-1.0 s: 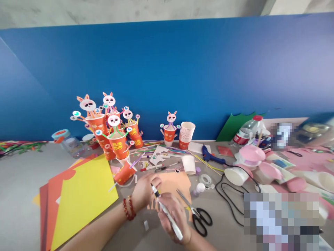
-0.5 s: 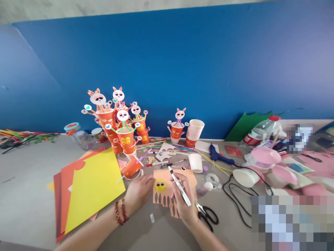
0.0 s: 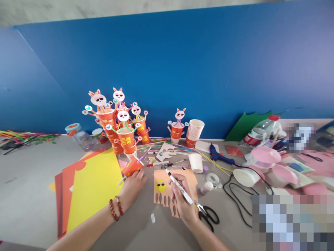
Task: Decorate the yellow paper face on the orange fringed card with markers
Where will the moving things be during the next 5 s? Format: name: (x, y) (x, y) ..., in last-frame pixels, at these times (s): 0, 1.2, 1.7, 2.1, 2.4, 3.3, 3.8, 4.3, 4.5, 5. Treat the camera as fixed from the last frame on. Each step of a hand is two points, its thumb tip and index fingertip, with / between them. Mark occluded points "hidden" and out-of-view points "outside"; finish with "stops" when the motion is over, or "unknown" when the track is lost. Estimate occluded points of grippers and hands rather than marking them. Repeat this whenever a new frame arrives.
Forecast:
white marker with black tip: (180, 187) (178, 190) (182, 191) (170, 158) stops
black marker cap: hidden (158, 186) (164, 191) (163, 162) hidden hidden hidden hidden hidden hidden
thin clear pen with black grip: (175, 163) (175, 163) (175, 163) (175, 163) (175, 163) (178, 162) (178, 174) (189, 181) (192, 179) (182, 180)
slim black pen cap: hidden hidden hidden hidden hidden hidden (169, 174) (158, 189) (153, 177) hidden
left hand: (137, 182)/(145, 180) (160, 187)/(162, 187) (166, 191)/(166, 194) (158, 163)/(161, 164) (166, 162)/(166, 160) (172, 166)/(171, 165) (170, 175)/(171, 173) (161, 182)/(158, 195) (156, 178)/(155, 178) (153, 185)/(158, 182)
right hand: (173, 183)/(171, 178) (170, 185)/(168, 189) (175, 186)/(173, 191) unknown

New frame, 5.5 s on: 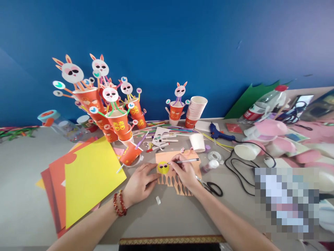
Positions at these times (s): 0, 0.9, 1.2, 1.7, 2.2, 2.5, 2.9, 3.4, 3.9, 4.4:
thin clear pen with black grip: (184, 161) (174, 159) (171, 159) (171, 159) (171, 159) (170, 159) (170, 158) (171, 158) stops
right hand: (170, 162)/(172, 163) (164, 161)/(167, 164) (163, 162)/(165, 165) (163, 162)/(165, 165) (163, 163)/(165, 165) (163, 162)/(165, 165) (163, 162)/(165, 165) (164, 161)/(166, 164) stops

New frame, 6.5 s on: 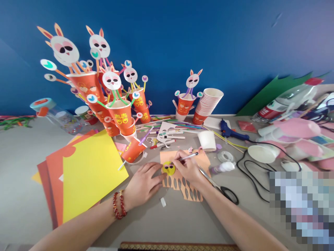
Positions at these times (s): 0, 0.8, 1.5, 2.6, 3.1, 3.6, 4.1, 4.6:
thin clear pen with black grip: (186, 158) (188, 157) (187, 157) (187, 158) (189, 156) (199, 153) (201, 175) (190, 169)
left hand: (161, 183)/(169, 175) (161, 183)/(169, 175) (161, 182)/(169, 175) (161, 183)/(169, 175) (160, 183)/(167, 176) (159, 181)/(166, 178) (161, 181)/(168, 178) (165, 189)/(169, 179)
right hand: (174, 159)/(176, 164) (175, 159)/(178, 162) (176, 159)/(178, 163) (177, 159)/(180, 163) (177, 154)/(179, 159) (181, 152)/(182, 153) (184, 176)/(186, 176) (177, 170)/(181, 174)

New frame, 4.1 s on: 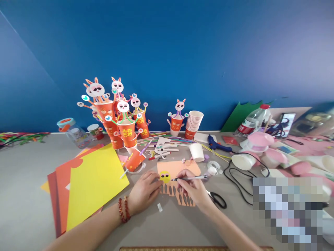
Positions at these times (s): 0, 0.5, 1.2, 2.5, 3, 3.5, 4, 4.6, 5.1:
thin clear pen with black grip: (190, 178) (182, 174) stops
left hand: (158, 186)/(164, 184) (162, 195)/(165, 186) stops

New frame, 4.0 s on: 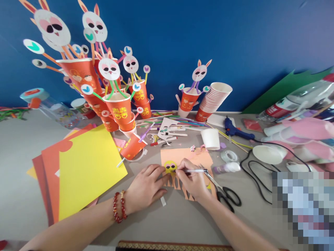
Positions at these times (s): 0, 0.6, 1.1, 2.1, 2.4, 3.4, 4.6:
right hand: (178, 169)/(181, 175) (179, 169)/(182, 174) (179, 167)/(183, 174) (179, 167)/(183, 174) (179, 167)/(183, 174) (180, 168)/(183, 174) (183, 165)/(183, 166)

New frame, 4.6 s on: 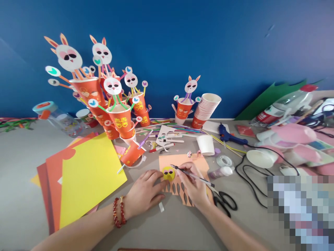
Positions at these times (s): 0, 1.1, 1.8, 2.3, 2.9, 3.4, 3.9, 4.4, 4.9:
thin clear pen with black grip: (193, 176) (206, 199) (216, 178) (206, 176) (202, 176) (191, 166) (175, 148) stops
slim black pen cap: hidden hidden (175, 167) (180, 177) (185, 187) (184, 172) (170, 153) stops
left hand: (163, 194)/(169, 183) (167, 149)/(167, 150) (166, 164)/(172, 162) (173, 173)/(177, 173) (178, 181)/(178, 189) (175, 165)/(176, 167) (164, 141)/(164, 142) (165, 149)/(166, 148) (172, 146)/(172, 145)
right hand: (179, 170)/(179, 171) (191, 190)/(191, 191) (205, 170)/(202, 176) (193, 171)/(192, 176) (194, 170)/(177, 169) (192, 169)/(175, 162) (179, 174)/(169, 169) (180, 171)/(175, 173) (187, 168)/(180, 168)

